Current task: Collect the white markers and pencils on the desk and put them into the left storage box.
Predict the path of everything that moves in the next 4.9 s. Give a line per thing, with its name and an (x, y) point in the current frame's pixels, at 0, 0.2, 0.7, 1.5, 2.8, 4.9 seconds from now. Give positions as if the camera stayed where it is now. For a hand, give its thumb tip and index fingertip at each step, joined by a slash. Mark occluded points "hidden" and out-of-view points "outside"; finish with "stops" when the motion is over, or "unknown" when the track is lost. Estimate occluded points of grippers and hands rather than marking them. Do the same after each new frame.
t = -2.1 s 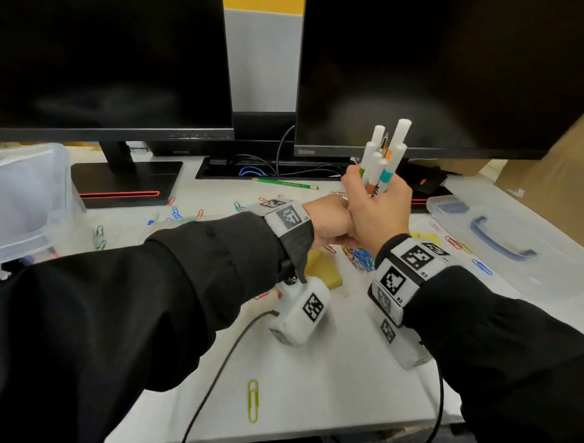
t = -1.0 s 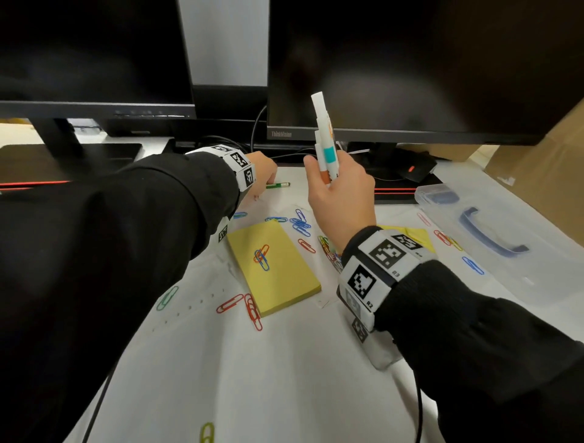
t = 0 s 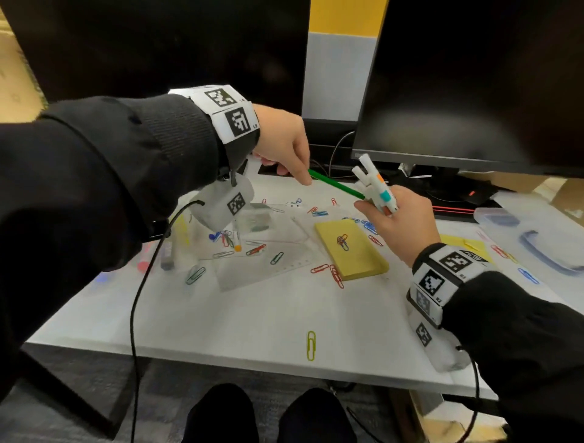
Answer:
bunch of white markers: (377, 186) (357, 189) (329, 180) (315, 171) (333, 163) hidden
green pencil: (333, 184) (336, 195) (298, 170) (268, 150) (272, 133) hidden
white marker with orange end: (235, 237) (235, 237) (235, 237) (228, 241) (310, 199) hidden
left hand: (317, 181)/(305, 183) (332, 190)/(324, 194) (268, 166)/(270, 164) (245, 223)/(234, 217) (329, 238)/(325, 231) unknown
right hand: (354, 199)/(368, 195) (333, 202)/(351, 196) (315, 187)/(325, 196) (298, 175)/(307, 174) (301, 162)/(311, 167) unknown

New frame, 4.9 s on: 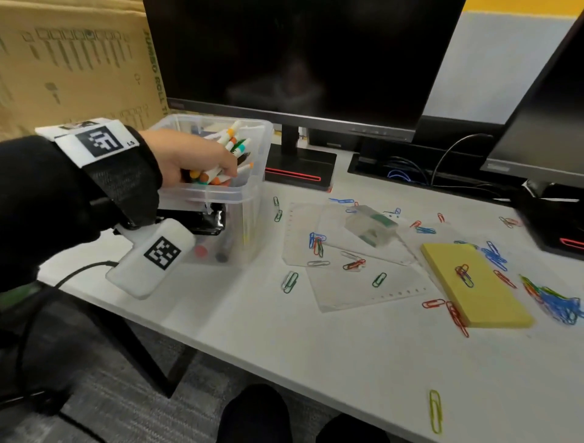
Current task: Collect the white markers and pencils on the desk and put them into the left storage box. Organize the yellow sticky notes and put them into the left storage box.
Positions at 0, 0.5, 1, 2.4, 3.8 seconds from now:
thick yellow sticky note pad: (474, 283) (474, 283) (474, 283) (476, 273) (452, 234)

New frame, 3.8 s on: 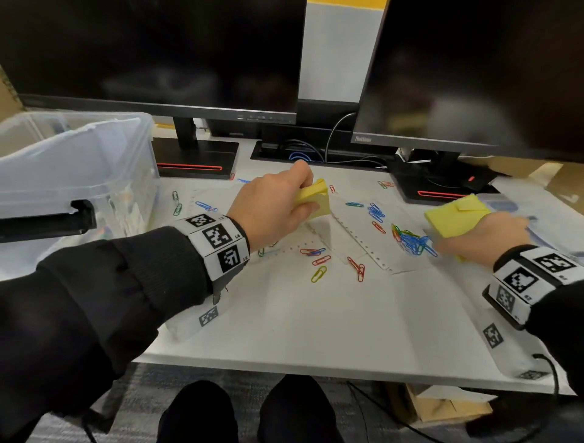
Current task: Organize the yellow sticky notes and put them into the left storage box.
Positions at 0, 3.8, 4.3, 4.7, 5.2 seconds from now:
thick yellow sticky note pad: (312, 196) (43, 162) (34, 136) stops
yellow sticky note pad with folded corner: (459, 217) (55, 157) (30, 155) stops
white punched paper sheet: (255, 210) (255, 210) (255, 210) (255, 210) (265, 216)
left hand: (319, 200)/(307, 182) (66, 166)/(39, 131) (25, 91)/(34, 82) (235, 98)/(235, 105) (280, 241)/(263, 231)

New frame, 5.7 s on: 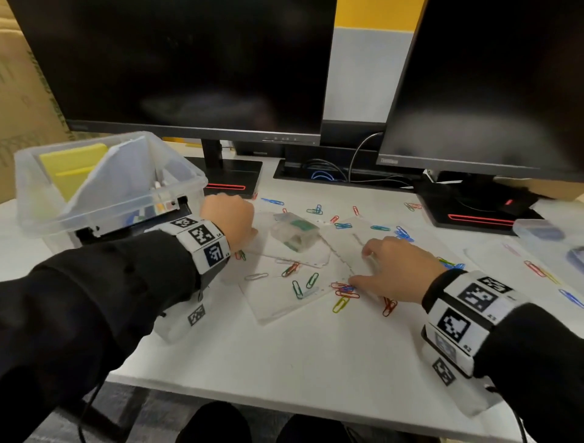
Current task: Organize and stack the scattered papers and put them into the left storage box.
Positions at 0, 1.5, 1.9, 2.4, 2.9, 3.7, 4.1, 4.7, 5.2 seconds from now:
white punched paper sheet: (278, 239) (302, 210) (292, 177) (321, 162) (331, 200) hidden hidden hidden hidden
white punched paper sheet: (351, 248) (368, 196) (379, 185) (402, 163) (388, 155) hidden hidden hidden hidden
stack of white punched papers: hidden hidden hidden hidden hidden (341, 179) (346, 192) (306, 168) (326, 161)
small cluster of colored paper clips: hidden (283, 181) (262, 141) (273, 143) (277, 164) (284, 248) stops
left hand: (259, 226)/(236, 224) (290, 191)/(303, 158) (293, 134)/(292, 136) (287, 133)/(301, 141) (290, 150)/(296, 171) (312, 176)/(308, 182) (312, 160)/(319, 159) (280, 146)/(291, 142) (304, 167)/(317, 156)
right hand: (345, 277)/(361, 252) (404, 209)/(406, 202) (408, 215)/(437, 145) (405, 180)/(414, 167) (344, 204)/(373, 170) (375, 200)/(379, 150) (369, 219)/(380, 162) (421, 247)/(459, 258) (432, 234)/(441, 241)

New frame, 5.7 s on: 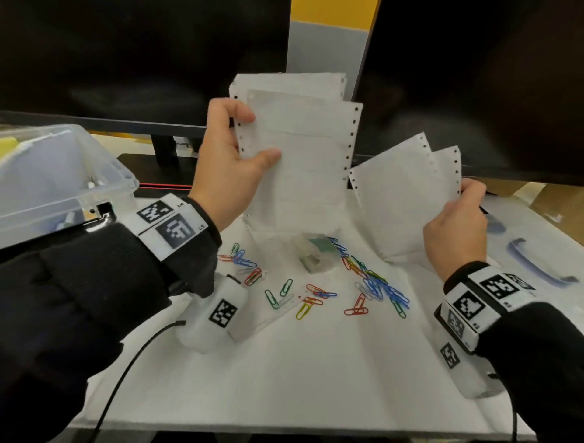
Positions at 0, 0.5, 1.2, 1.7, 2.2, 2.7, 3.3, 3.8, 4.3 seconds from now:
stack of white punched papers: (294, 155) (367, 201) (310, 166) (324, 172) (355, 196) (367, 176) (365, 179) (364, 181) (373, 180)
white punched paper sheet: hidden hidden (430, 264) (403, 219) hidden hidden hidden hidden hidden
white punched paper sheet: hidden hidden hidden hidden hidden (217, 261) (223, 264) (231, 262) (235, 237)
left hand: (278, 148)/(253, 113) (352, 200)/(346, 180) (304, 155)/(301, 136) (312, 158)/(311, 142) (354, 178)/(339, 153) (248, 243)/(224, 210) (269, 246)/(225, 222) (251, 248)/(221, 217) (243, 201)/(244, 188)
right hand: (440, 206)/(453, 181) (424, 192)/(411, 189) (434, 273)/(439, 266) (406, 205)/(411, 213) (358, 201)/(418, 136) (381, 202)/(374, 155) (376, 194)/(373, 152) (379, 195)/(373, 152) (381, 191)/(380, 150)

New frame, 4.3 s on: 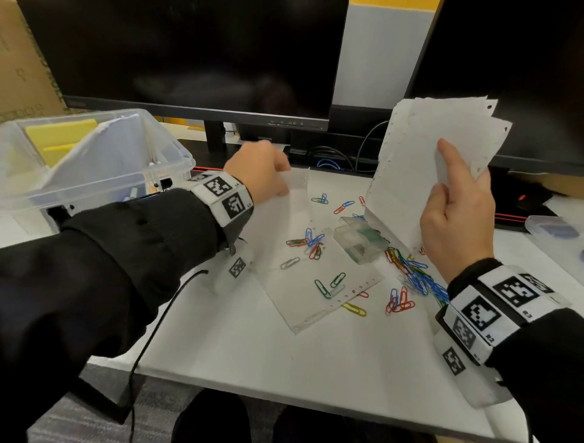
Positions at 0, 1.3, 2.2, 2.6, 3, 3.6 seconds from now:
stack of white punched papers: (429, 169) (414, 167) (337, 135) (297, 219) (299, 224) (339, 201)
white punched paper sheet: (318, 285) (313, 269) hidden hidden hidden hidden
left hand: (290, 186)/(290, 174) (330, 243)/(314, 226) (326, 111)/(322, 88) (306, 182)/(291, 161) (304, 154)/(308, 177) (192, 164)/(184, 160)
right hand: (437, 181)/(440, 137) (418, 178)/(438, 113) (374, 117)/(375, 97) (322, 205)/(333, 165) (312, 221)/(318, 184) (357, 196)/(358, 167)

